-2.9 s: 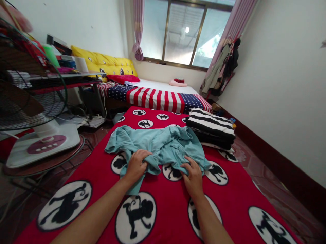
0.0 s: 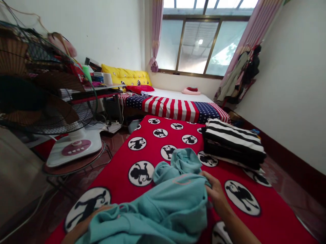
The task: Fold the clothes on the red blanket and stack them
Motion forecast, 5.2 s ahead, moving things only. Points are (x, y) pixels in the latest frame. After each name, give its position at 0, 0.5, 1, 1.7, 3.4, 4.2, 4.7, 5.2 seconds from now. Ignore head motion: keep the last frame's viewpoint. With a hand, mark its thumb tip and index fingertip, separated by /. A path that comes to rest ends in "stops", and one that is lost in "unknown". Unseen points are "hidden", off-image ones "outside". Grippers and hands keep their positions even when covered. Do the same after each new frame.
teal hoodie: (160, 207) (180, 186) (177, 181) (175, 189) (177, 169) (187, 196) (179, 189) (177, 189)
right hand: (199, 183)/(200, 185) (219, 148)/(218, 145) (205, 173)/(203, 164) (225, 174)/(229, 179) (204, 181)/(203, 175) (237, 172)/(236, 168) (221, 159)/(222, 156) (197, 157)/(200, 150)

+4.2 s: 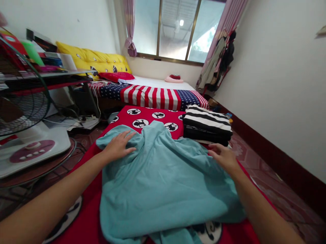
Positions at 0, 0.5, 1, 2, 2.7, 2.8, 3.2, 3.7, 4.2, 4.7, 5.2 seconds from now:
teal hoodie: (166, 180) (159, 174) (158, 174) (155, 162) (157, 162) (156, 162) (159, 163) (156, 156) (156, 154) (156, 155) (155, 152)
left hand: (135, 148)/(136, 136) (105, 131)/(106, 125) (135, 138)/(136, 134) (139, 152)/(139, 143) (137, 157)/(139, 149) (137, 157)/(139, 149) (137, 157)/(139, 149) (134, 154)/(137, 149) (121, 187)/(124, 175) (123, 170)/(125, 167) (125, 177)/(117, 154)
right hand: (209, 151)/(209, 147) (198, 142)/(198, 139) (177, 142)/(180, 136) (170, 154)/(171, 145) (192, 156)/(194, 151) (200, 153)/(201, 149) (190, 188)/(192, 190) (214, 163)/(212, 168) (200, 168)/(206, 159) (172, 153)/(172, 150) (179, 196)/(173, 186)

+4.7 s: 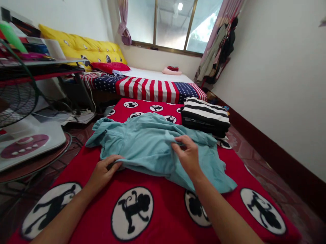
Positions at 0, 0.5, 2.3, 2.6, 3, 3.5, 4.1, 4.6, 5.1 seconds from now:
teal hoodie: (155, 148) (155, 145) (148, 150) (150, 150) (149, 149) (155, 153) (160, 150) (152, 152) (150, 151)
left hand: (122, 163)/(124, 160) (124, 169)/(116, 147) unknown
right hand: (172, 144)/(171, 142) (179, 185)/(173, 176) (229, 171)/(228, 172) (221, 168)/(221, 170) (232, 171)/(234, 162) (226, 166)/(225, 160) (140, 167)/(136, 152) (155, 138)/(158, 129) (158, 157)/(159, 158)

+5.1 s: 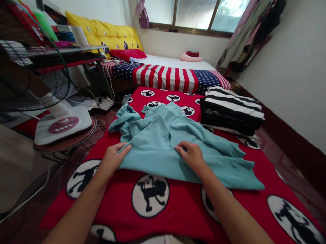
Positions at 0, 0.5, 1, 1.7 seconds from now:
left hand: (134, 146)/(134, 145) (151, 149)/(154, 144) (184, 156)/(188, 150) (184, 157)/(188, 150)
right hand: (175, 147)/(176, 148) (204, 155)/(201, 152) (240, 157)/(242, 151) (234, 152)/(234, 151)

